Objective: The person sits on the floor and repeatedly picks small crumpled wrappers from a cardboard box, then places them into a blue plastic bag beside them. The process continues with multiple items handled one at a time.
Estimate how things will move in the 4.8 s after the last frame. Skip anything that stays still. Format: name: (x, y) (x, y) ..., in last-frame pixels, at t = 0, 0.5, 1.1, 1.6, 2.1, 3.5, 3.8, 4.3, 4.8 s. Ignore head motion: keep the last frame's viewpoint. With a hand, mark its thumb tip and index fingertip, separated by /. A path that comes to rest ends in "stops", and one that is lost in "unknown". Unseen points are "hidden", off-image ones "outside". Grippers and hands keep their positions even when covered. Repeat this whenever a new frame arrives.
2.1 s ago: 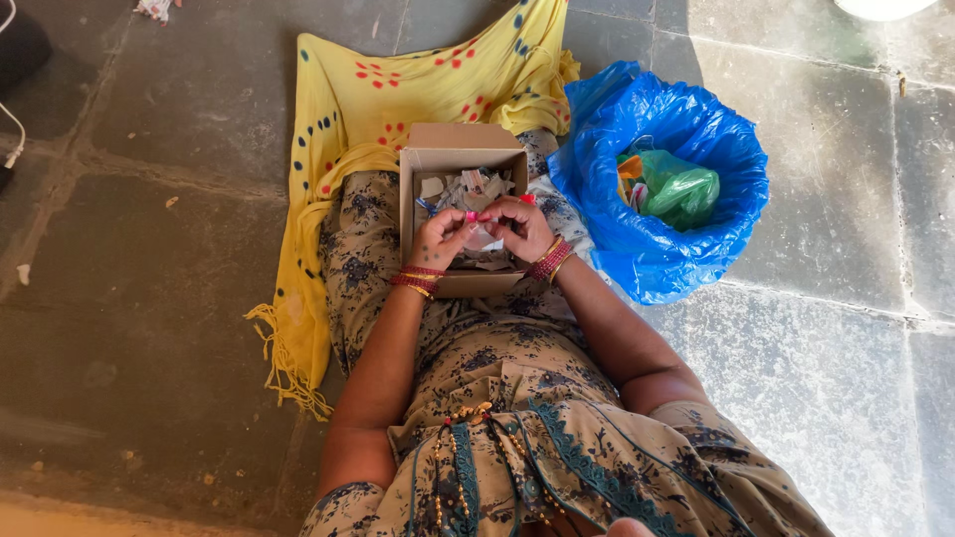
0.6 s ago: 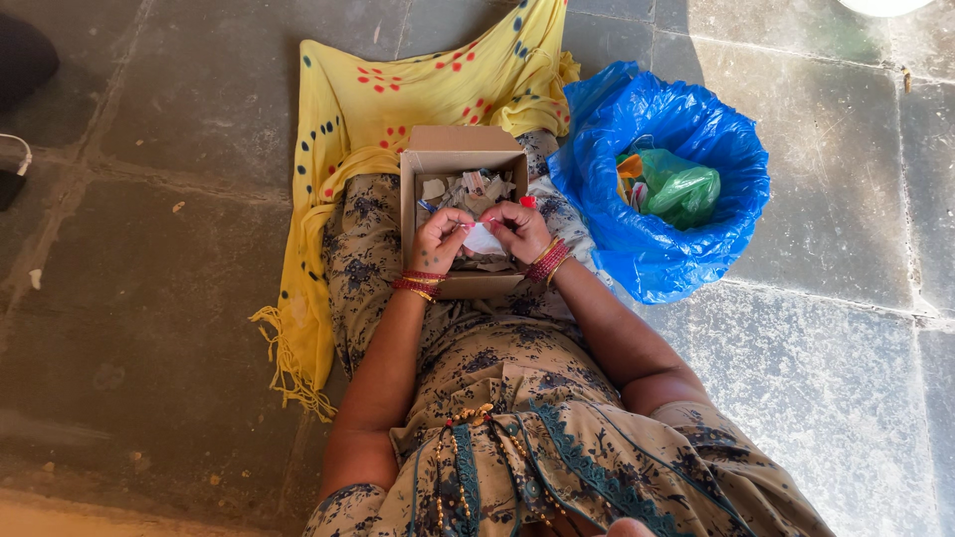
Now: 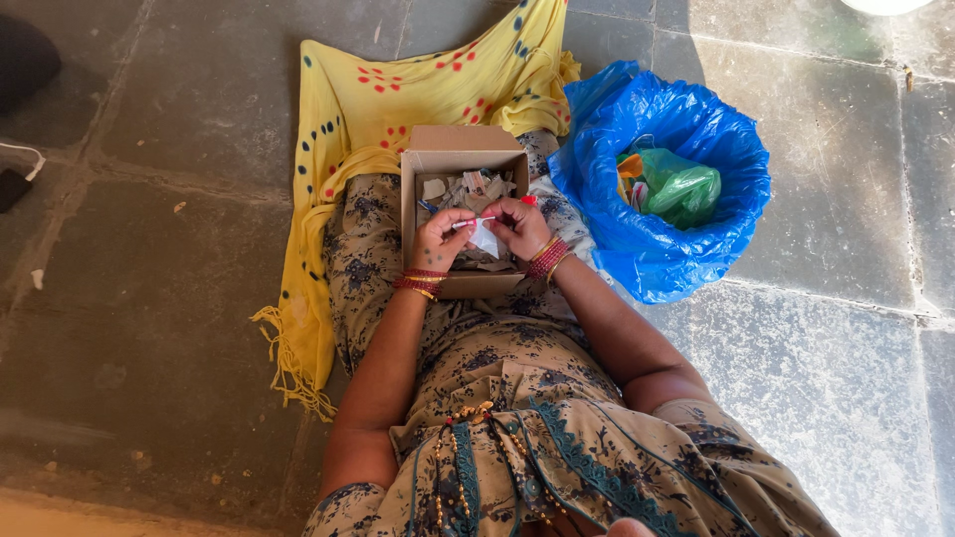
pink and white wrapper: (482, 234) (487, 235) (482, 229) (482, 227) (486, 228) (627, 196) (624, 182) stops
left hand: (471, 230)/(472, 217) (471, 234)/(474, 227) (470, 228)/(470, 223) (470, 232)/(471, 218) (474, 233)/(474, 226) (423, 213)/(426, 196) (410, 212)/(412, 194) stops
right hand: (488, 226)/(484, 217) (498, 228)/(489, 225) (492, 225)/(485, 221) (492, 225)/(485, 217) (496, 228)/(488, 222) (633, 193)/(627, 185) (630, 174)/(617, 171) (467, 210)/(466, 172) (474, 184)/(470, 167)

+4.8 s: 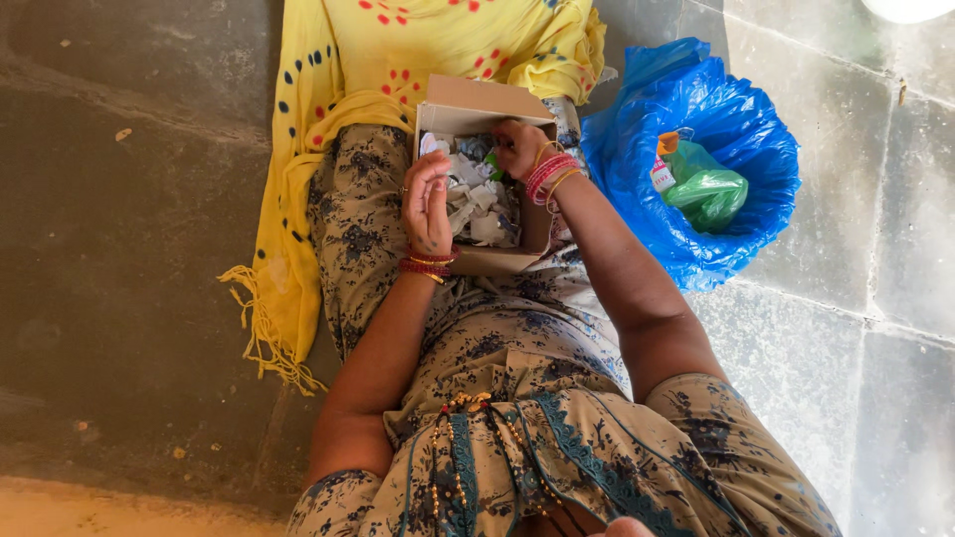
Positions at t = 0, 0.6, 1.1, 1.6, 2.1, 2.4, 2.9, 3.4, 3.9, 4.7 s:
crumpled silvery clear wrapper: hidden hidden (472, 162) (497, 193) (677, 148) (675, 157) stops
small bright green wrapper: (494, 163) hidden hidden hidden hidden hidden (494, 178) (504, 195) (505, 209) (501, 219)
left hand: (438, 180)/(448, 167) (440, 178)/(449, 165) (462, 181)/(456, 158) (485, 200)/(484, 189) (462, 184)/(462, 173) (460, 183)/(461, 173) (454, 178)/(452, 159) (498, 210)/(493, 182) (496, 218)/(502, 175) (492, 210)/(493, 207)
right hand: (500, 154)/(496, 133) (481, 167)/(469, 150) (508, 157)/(499, 153) (535, 184)/(533, 173) (699, 148)/(715, 123) (494, 178)/(489, 167) (518, 181)/(509, 173) (510, 209)/(519, 169) (514, 209)/(514, 182) (520, 207)/(512, 204)

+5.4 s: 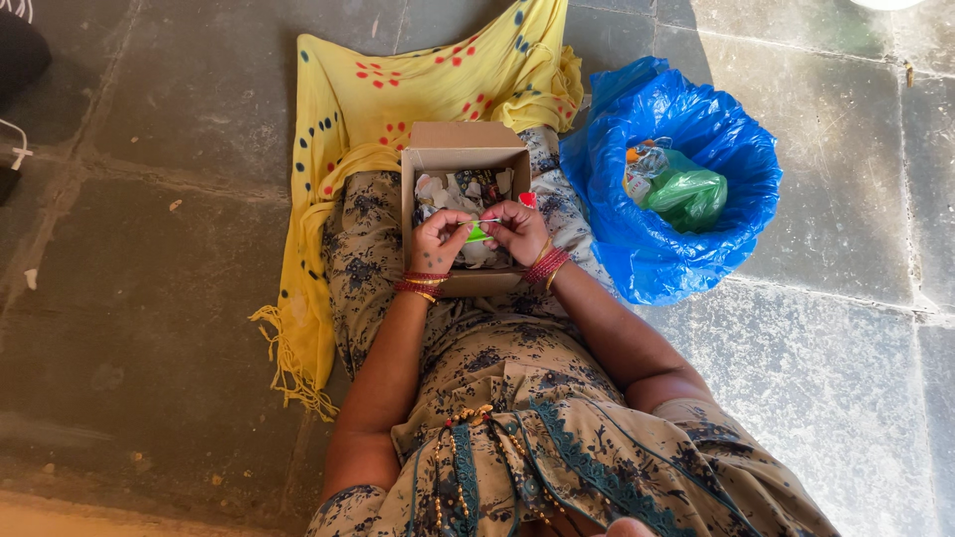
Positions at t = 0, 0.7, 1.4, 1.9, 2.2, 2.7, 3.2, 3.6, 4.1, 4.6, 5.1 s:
small bright green wrapper: (477, 231) (480, 227) (480, 233) (477, 230) (480, 228) (481, 227) (479, 229) (482, 226) (478, 227) (481, 226) (507, 202)
right hand: (485, 226)/(482, 220) (489, 226)/(484, 213) (485, 223)/(480, 223) (485, 225)/(481, 221) (494, 222)/(486, 220) (492, 226)/(485, 216) (489, 226)/(484, 222) (491, 226)/(485, 217) (488, 225)/(482, 222) (489, 225)/(488, 218) (533, 204)/(531, 200)

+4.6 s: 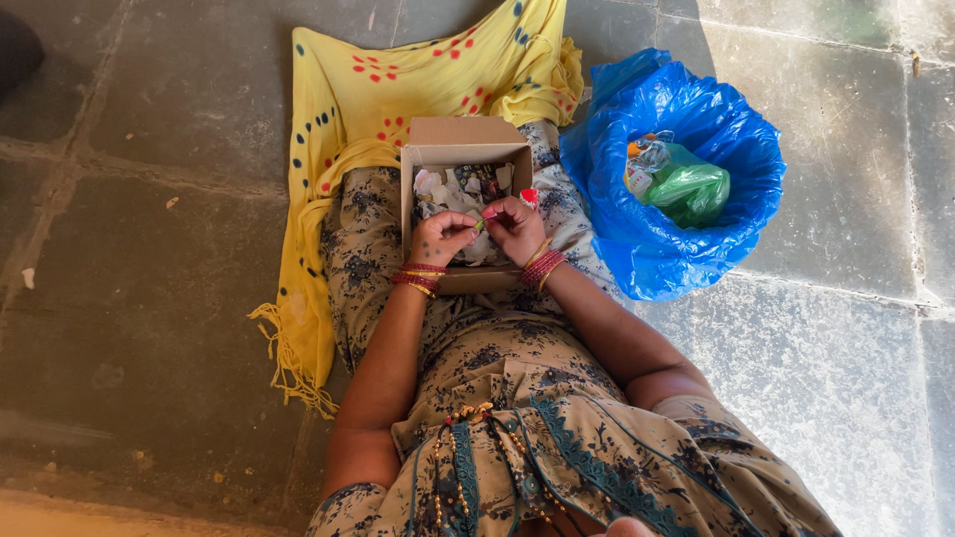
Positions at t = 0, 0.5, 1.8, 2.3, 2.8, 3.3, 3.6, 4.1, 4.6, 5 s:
small bright green wrapper: (480, 224) (506, 200) (640, 189) stops
multicolored printed foil wrapper: (480, 176) (480, 176) (461, 176) (468, 203) (473, 221) (470, 223) (471, 209) (477, 195) (463, 225) (469, 233)
left hand: (474, 232)/(474, 224) (475, 231)/(469, 226) (437, 209)/(439, 200) (438, 212)/(433, 197) (459, 219)/(454, 204) (449, 213)/(446, 206) (447, 210)/(446, 205) (443, 204)/(444, 209) (458, 216)/(457, 211) (455, 218)/(456, 215)
right hand: (488, 223)/(487, 216) (532, 201)/(530, 197) (475, 205)/(471, 203) (492, 208)/(490, 188) (493, 219)/(480, 204) (493, 215)/(483, 197) (489, 221)/(486, 203) (493, 214)/(502, 204) (487, 216)/(488, 196) (489, 217)/(490, 209)

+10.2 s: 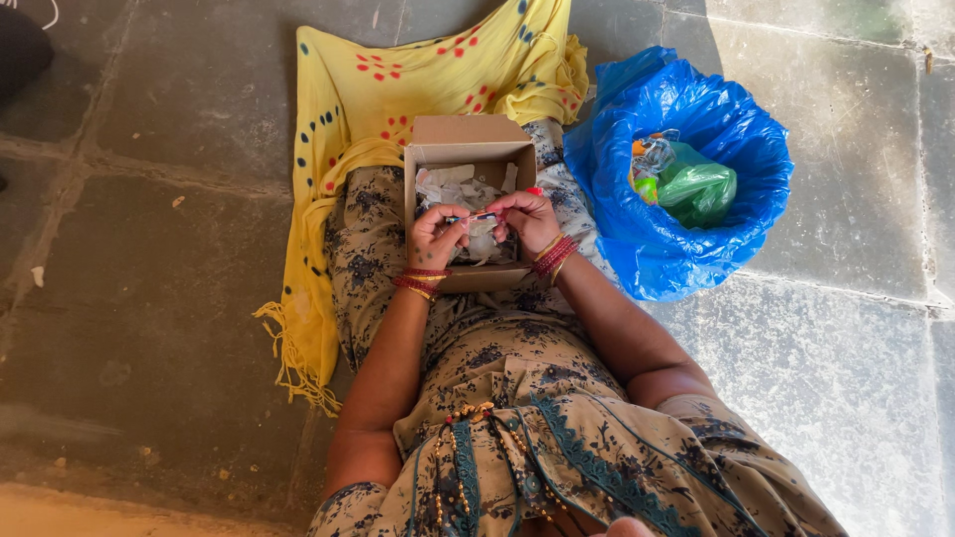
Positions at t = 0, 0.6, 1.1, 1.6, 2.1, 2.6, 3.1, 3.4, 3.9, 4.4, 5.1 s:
multicolored printed foil wrapper: (477, 221) (477, 217) (477, 214) (680, 152) (654, 152) (642, 153) (642, 153) (642, 153) (642, 153) (642, 153) hidden
white paper scrap with a cyan mark: hidden hidden hidden hidden hidden hidden hidden (470, 210) (499, 203) (471, 214) (475, 221)
small dark blue wrapper: hidden hidden hidden hidden hidden hidden hidden hidden (528, 194) (502, 216) (658, 148)
left hand: (463, 221)/(464, 216) (465, 221)/(463, 216) (463, 218)/(462, 209) (427, 206)/(433, 195) (420, 207)/(426, 192) (415, 210)/(425, 196) (416, 207)/(427, 197) (420, 206)/(429, 197) (451, 210)/(451, 198) (473, 225)/(471, 219) (475, 229)/(464, 227)
right hand: (502, 213)/(493, 209) (493, 214)/(487, 209) (497, 215)/(489, 210) (702, 166)/(696, 163) (676, 179)/(667, 174) (495, 210)/(483, 205) (474, 220)/(462, 215) (491, 206)/(482, 192) (501, 199)/(485, 188) (484, 225)/(472, 203) (653, 166)/(646, 159)

